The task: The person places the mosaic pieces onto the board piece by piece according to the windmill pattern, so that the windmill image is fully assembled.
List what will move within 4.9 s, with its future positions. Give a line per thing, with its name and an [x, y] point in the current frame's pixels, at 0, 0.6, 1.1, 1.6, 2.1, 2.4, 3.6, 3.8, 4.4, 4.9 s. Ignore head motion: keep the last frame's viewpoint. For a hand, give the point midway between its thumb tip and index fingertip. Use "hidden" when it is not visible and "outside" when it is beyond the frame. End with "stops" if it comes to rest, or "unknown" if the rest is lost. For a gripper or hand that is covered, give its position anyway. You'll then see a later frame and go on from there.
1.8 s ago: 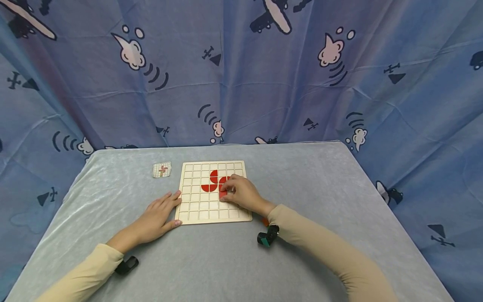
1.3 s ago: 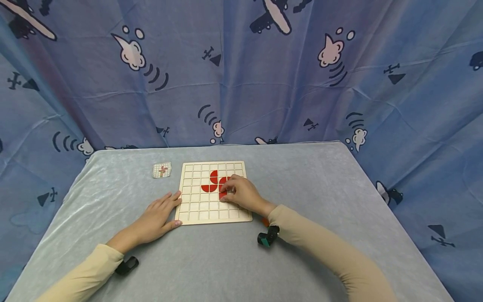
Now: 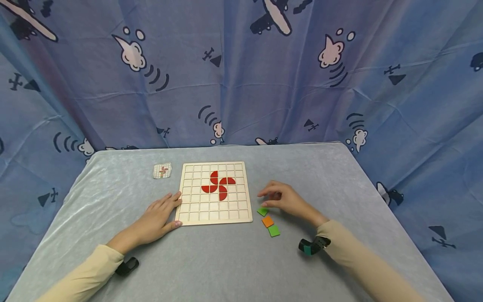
green square mosaic piece: [263, 211] [263, 211] [263, 210] [263, 210] [262, 209] [262, 210] [243, 199] [234, 196] [217, 192] [214, 194]
right hand: [268, 200] [272, 204] [272, 208] [272, 209] [272, 209] [272, 209] [252, 198] [245, 196] [228, 193] [224, 194]

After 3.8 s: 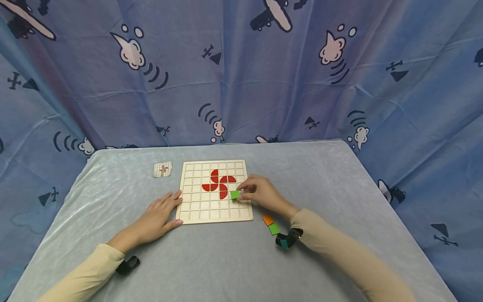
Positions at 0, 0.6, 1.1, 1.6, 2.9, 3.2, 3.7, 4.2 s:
green square mosaic piece: [235, 195] [218, 191] [215, 193] stops
right hand: [246, 194] [228, 191] [225, 193] stops

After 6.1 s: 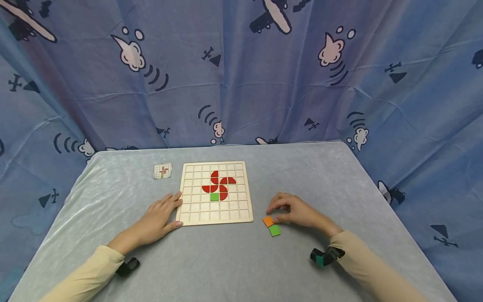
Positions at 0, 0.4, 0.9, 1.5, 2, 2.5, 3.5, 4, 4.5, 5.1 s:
orange square mosaic piece: [268, 221] [269, 221] [268, 221] [267, 220] [267, 218] [265, 214] [247, 206] [232, 205] [220, 204] [215, 204]
right hand: [277, 217] [278, 219] [277, 220] [278, 219] [277, 219] [274, 213] [258, 206] [242, 205] [231, 203] [226, 204]

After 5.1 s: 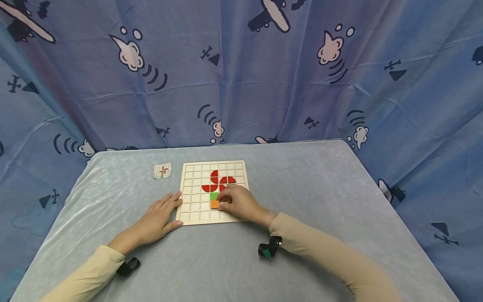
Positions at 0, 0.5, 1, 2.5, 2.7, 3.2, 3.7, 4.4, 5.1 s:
right hand: [226, 204] [225, 205] [225, 204] [231, 202] [237, 203] [256, 205] [273, 213] [283, 224] [285, 229]

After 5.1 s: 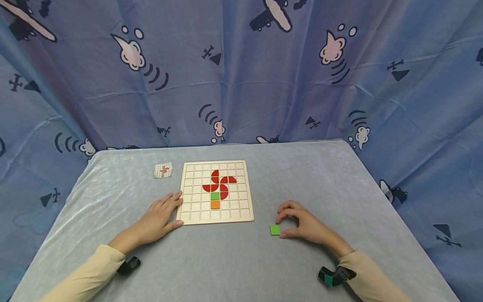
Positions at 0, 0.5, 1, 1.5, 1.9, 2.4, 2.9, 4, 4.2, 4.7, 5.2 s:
green square mosaic piece: [275, 230] [274, 230] [274, 229] [268, 219] [254, 210] [238, 207] [223, 209] [215, 214] stops
right hand: [285, 229] [285, 229] [285, 228] [278, 220] [265, 211] [248, 207] [234, 209] [226, 214] stops

